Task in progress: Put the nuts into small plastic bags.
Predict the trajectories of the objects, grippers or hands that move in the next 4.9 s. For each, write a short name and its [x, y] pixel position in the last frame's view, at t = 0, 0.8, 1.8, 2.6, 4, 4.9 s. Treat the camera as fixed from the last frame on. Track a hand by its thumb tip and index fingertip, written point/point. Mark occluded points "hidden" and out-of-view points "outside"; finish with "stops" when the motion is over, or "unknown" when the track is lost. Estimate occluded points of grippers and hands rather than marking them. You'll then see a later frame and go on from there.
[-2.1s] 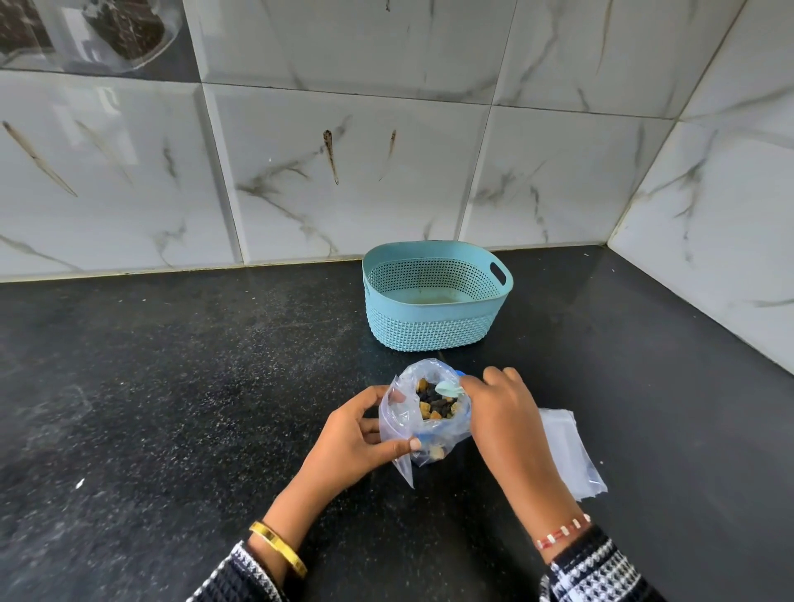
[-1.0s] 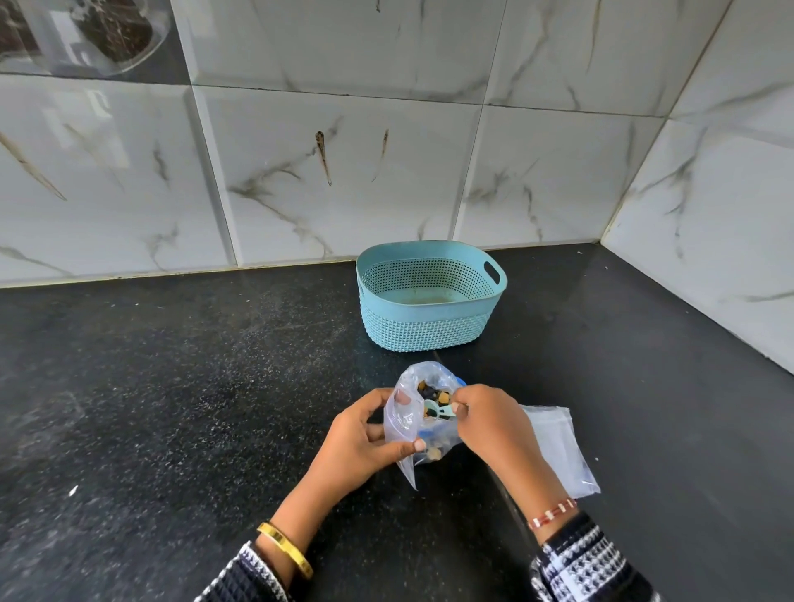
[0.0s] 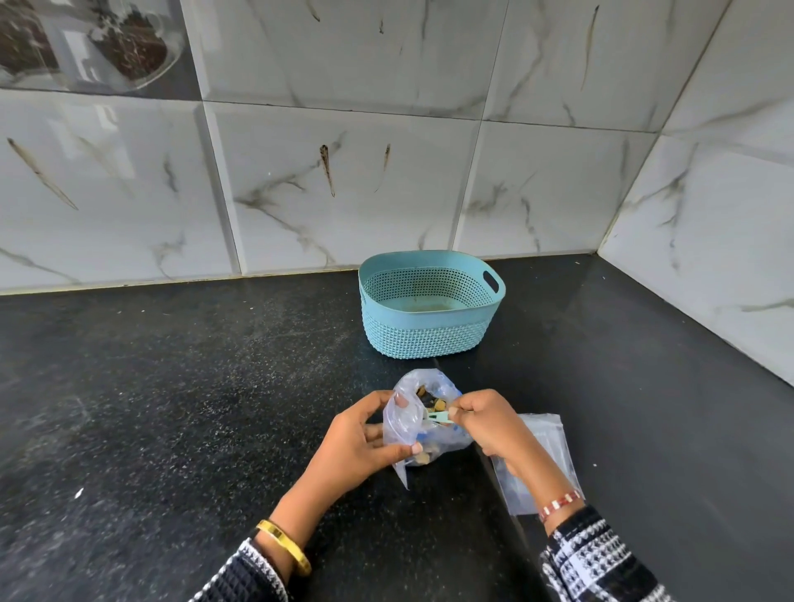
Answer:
small light blue measuring spoon: [437, 417] [445, 414] [442, 418] [445, 412] [421, 402] [436, 404]
right hand: [453, 408]/[441, 411] [470, 405]/[455, 414] [462, 409]/[451, 419] [470, 415]/[452, 426] [444, 392]/[430, 398] [466, 458]/[453, 442]

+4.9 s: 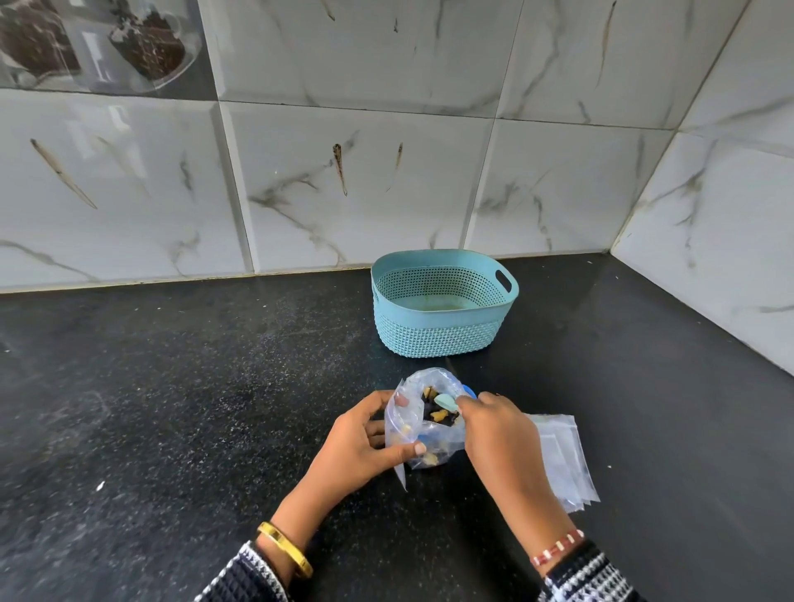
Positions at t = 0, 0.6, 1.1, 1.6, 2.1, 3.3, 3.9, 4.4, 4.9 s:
small light blue measuring spoon: [449, 403] [446, 408] [450, 413] [445, 421] [445, 417] [417, 410] [460, 401] [447, 417] [446, 420]
small clear zip bag: [403, 426] [406, 428] [407, 430] [405, 432] [406, 430] [402, 433] [391, 429] [385, 427] [409, 426]
left hand: [421, 451]/[410, 403] [422, 455]/[412, 404] [423, 457]/[413, 405] [423, 459]/[413, 406] [422, 459]/[411, 405] [421, 455]/[410, 404] [413, 450]/[400, 404] [411, 441]/[391, 394] [413, 425]/[401, 399]
right hand: [479, 458]/[467, 442] [463, 402]/[452, 405] [478, 406]/[464, 402] [465, 416]/[453, 420] [465, 409]/[453, 415] [440, 399]/[426, 387] [476, 386]/[469, 393] [425, 409]/[419, 393] [437, 397]/[430, 402]

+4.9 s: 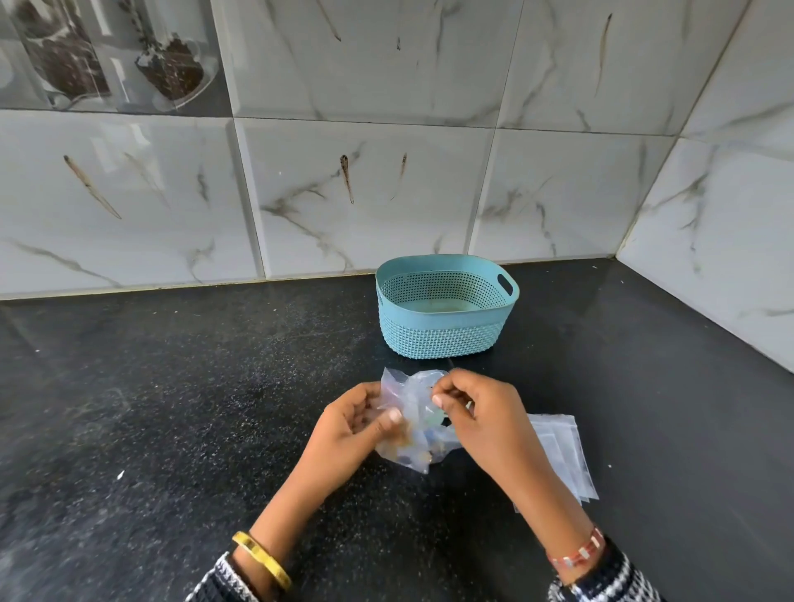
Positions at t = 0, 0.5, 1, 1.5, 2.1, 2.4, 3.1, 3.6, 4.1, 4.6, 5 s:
small clear zip bag: [408, 420] [418, 419] [420, 404] [437, 408] [459, 410] [473, 410] [495, 431] [542, 434] [667, 479] [708, 493] [699, 482]
left hand: [411, 418]/[402, 394] [394, 392]/[397, 393] [406, 387]/[407, 386] [421, 387]/[424, 383] [430, 393]/[431, 396] [431, 391]/[439, 399] [458, 400]/[457, 401] [474, 404]/[484, 402] [579, 433]/[592, 432] [606, 461]/[620, 459] [578, 444]/[591, 441]
right hand: [435, 392]/[428, 396] [454, 374]/[446, 371] [447, 386]/[446, 384] [449, 388]/[449, 387] [455, 387]/[462, 388] [473, 384]/[486, 396] [466, 390]/[474, 395] [514, 400]/[518, 416] [627, 416]/[622, 430] [688, 451]/[684, 467] [668, 435]/[678, 421]

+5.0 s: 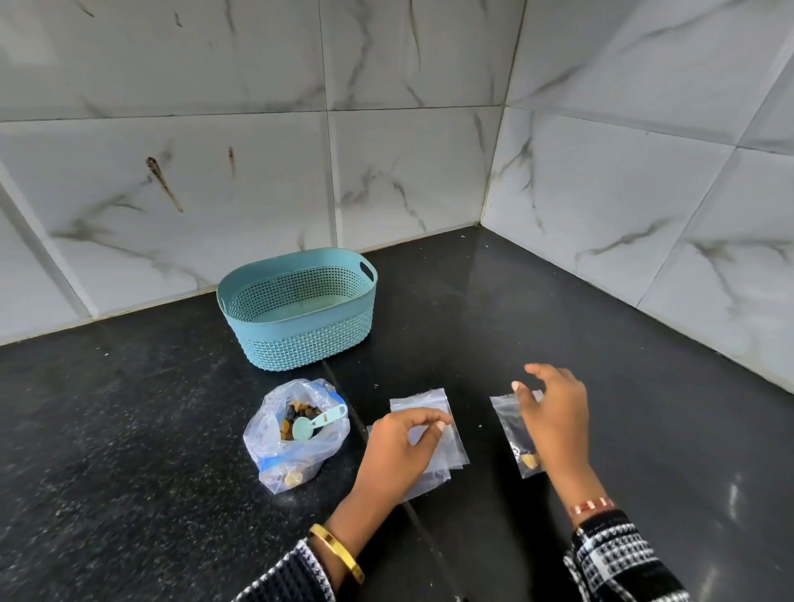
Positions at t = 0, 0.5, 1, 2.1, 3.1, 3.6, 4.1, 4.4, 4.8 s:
small clear zip bag: [431, 422] [417, 440] [413, 433] [407, 391] [366, 367] [366, 365] [365, 371] [356, 373] [356, 384]
left hand: [440, 418]/[452, 411] [408, 437]/[424, 417] [403, 432]/[420, 409] [400, 395]/[401, 397] [357, 368]/[357, 364] [398, 381]/[384, 334] [409, 401]/[379, 333] [404, 401]/[373, 338] [400, 403]/[381, 344]
right hand: [519, 384]/[526, 369] [419, 420]/[425, 410] [432, 418]/[432, 418] [408, 370]/[413, 371] [403, 365]/[403, 359] [394, 353]/[391, 361] [389, 351]/[391, 362] [386, 352]/[384, 356] [397, 362]/[379, 366]

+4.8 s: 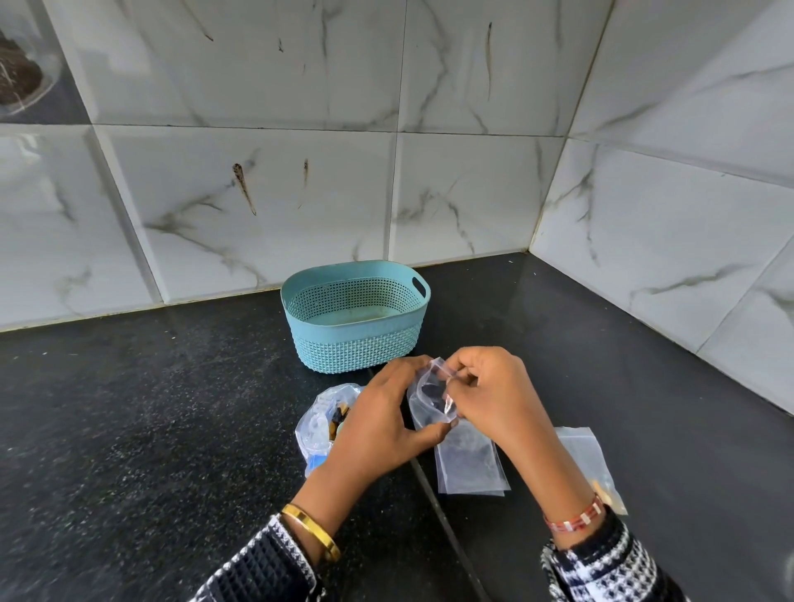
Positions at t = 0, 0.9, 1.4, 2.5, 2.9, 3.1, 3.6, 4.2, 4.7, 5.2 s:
small light blue measuring spoon: [357, 427] [357, 427] [359, 427] [378, 444] [380, 466] [382, 464] [388, 472] [398, 467] [399, 453] [403, 431]
small clear zip bag: [432, 395] [306, 385] [303, 409] [326, 434] [333, 441] [337, 440] [343, 445] [342, 450] [339, 455] [338, 456]
left hand: [457, 420]/[439, 359] [341, 407]/[312, 357] [326, 433]/[313, 385] [347, 453]/[344, 406] [355, 458]/[351, 415] [357, 457]/[356, 414] [366, 465]/[362, 420] [362, 472]/[360, 421] stops
right hand: [454, 379]/[436, 381] [386, 398]/[386, 400] [380, 406]/[383, 405] [401, 431]/[393, 435] [407, 442]/[393, 455] [410, 441]/[394, 455] [412, 445]/[400, 454] [424, 452]/[410, 455] [433, 442]/[422, 445] [442, 421]/[429, 424]

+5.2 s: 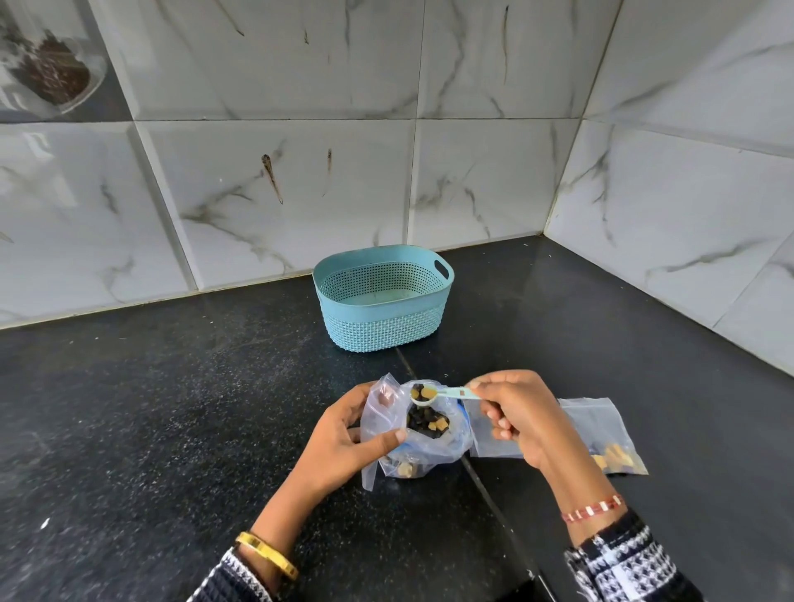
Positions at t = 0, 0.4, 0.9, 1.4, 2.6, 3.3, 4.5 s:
small light blue measuring spoon: [447, 392] [403, 392] [431, 368] [418, 406] [424, 424] [433, 430] [433, 421]
small clear zip bag: [382, 420] [381, 416] [377, 414] [376, 424] [380, 437] [386, 426] [388, 425]
left hand: [406, 437]/[395, 389] [405, 433]/[395, 386] [397, 431]/[391, 386] [394, 439]/[386, 396] [399, 456]/[386, 408] [402, 440]/[388, 397] [405, 444]/[392, 395]
right hand: [475, 388]/[463, 391] [432, 380]/[415, 374] [462, 369]/[450, 363] [442, 460]/[428, 424] [435, 408]/[423, 406] [447, 403]/[436, 408] [452, 411]/[440, 413]

